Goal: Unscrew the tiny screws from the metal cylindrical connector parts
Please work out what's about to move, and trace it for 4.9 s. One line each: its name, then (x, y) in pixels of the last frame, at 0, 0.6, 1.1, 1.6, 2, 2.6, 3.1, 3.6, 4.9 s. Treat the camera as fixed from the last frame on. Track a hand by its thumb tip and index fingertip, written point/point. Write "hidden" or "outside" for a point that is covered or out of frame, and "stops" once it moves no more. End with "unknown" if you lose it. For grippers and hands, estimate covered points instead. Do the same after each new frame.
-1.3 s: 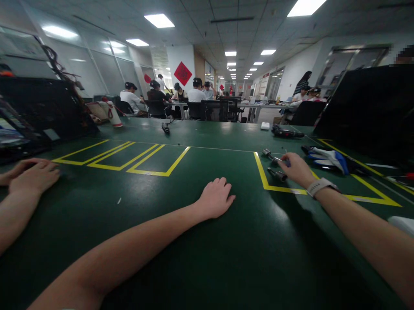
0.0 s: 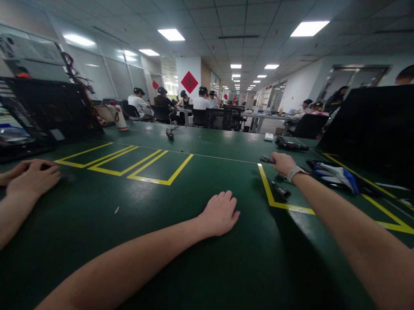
purple-handled screwdriver: hidden (255, 200) (286, 238) (273, 237) (272, 235) (275, 238) (279, 240) (288, 243) (294, 245)
metal cylindrical connector: (266, 159) (229, 187) (232, 210) (234, 215) (235, 215) (237, 218) (238, 220) stops
left hand: (240, 214)/(236, 207) (242, 195)/(239, 182) (244, 214)/(236, 211) (243, 216)/(236, 217) (245, 218)/(238, 218) (244, 224)/(241, 221) (248, 228)/(243, 223) (248, 228)/(243, 221) (243, 229)/(245, 221)
right hand: (267, 162)/(268, 157) (243, 200)/(248, 201) (269, 228)/(263, 229) (255, 231)/(254, 233) (259, 229)/(257, 230) (261, 229)/(259, 231) (264, 230)/(261, 234) (273, 228)/(267, 235) (280, 227)/(280, 240)

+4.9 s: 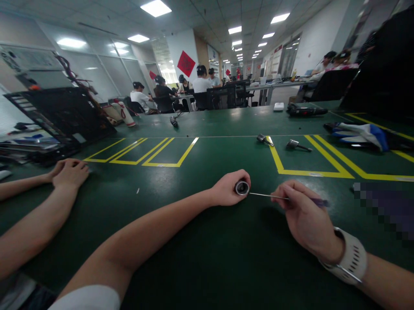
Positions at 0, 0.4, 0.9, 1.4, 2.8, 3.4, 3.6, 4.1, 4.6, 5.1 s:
purple-handled screwdriver: (295, 200) (276, 205) (276, 192) (277, 193) (268, 191) (267, 192) (264, 195) (266, 193) (269, 190) (269, 190)
metal cylindrical connector: (242, 188) (240, 185) (239, 188) (240, 188) (239, 178) (236, 178) (238, 180) (238, 180) (241, 186) (242, 188)
left hand: (247, 195)/(248, 188) (241, 187)/(244, 186) (239, 189)/(243, 190) (239, 188)/(243, 190) (237, 181)/(244, 180) (233, 181)/(241, 180) (233, 182)/(242, 182) (233, 182)/(242, 181) (237, 184)/(243, 187) (239, 183)/(244, 188)
right hand: (282, 186)/(281, 197) (261, 201)/(261, 203) (265, 187)/(264, 193) (263, 188)/(263, 195) (260, 191)/(253, 190) (258, 192)/(250, 188) (256, 196)/(250, 191) (257, 194)/(251, 192) (263, 187)/(256, 190) (265, 186)/(260, 191)

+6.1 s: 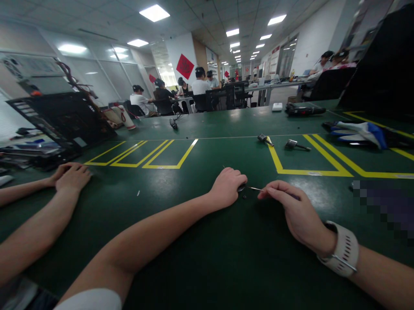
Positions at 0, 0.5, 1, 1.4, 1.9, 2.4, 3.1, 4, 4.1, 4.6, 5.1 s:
purple-handled screwdriver: (276, 192) (275, 188) (229, 184) (229, 188) (255, 167) (300, 154) (306, 159) (284, 161) (278, 167) (260, 195) (259, 214)
metal cylindrical connector: (241, 187) (238, 181) (220, 167) (224, 167) (229, 167) (293, 167) stops
metal cylindrical connector: (263, 139) (263, 139) (263, 139) (263, 139) (263, 139) (263, 139) (264, 134) (231, 154) (228, 162) (223, 193) (228, 200)
left hand: (238, 184)/(243, 187) (230, 181)/(240, 180) (217, 170)/(224, 164) (219, 171)/(226, 166) (227, 171)/(232, 164) (285, 170)/(289, 168) (267, 136)/(262, 130) (238, 159)/(231, 144) (232, 164)/(226, 152) (238, 201)/(229, 196) (235, 202)/(233, 201)
right hand: (267, 187)/(262, 193) (266, 186)/(262, 187) (229, 201)/(220, 191) (236, 201)/(228, 204) (264, 179)/(256, 181) (292, 167)/(292, 161) (297, 156)/(297, 153) (277, 163)/(271, 161) (267, 167)/(262, 166) (261, 180)/(258, 199) (245, 202)/(244, 219)

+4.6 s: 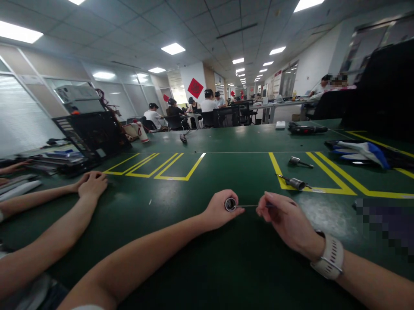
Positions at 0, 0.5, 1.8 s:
purple-handled screwdriver: (264, 206) (264, 223) (262, 210)
right hand: (265, 192)/(262, 209) (250, 211)/(250, 228) (260, 196)/(258, 211)

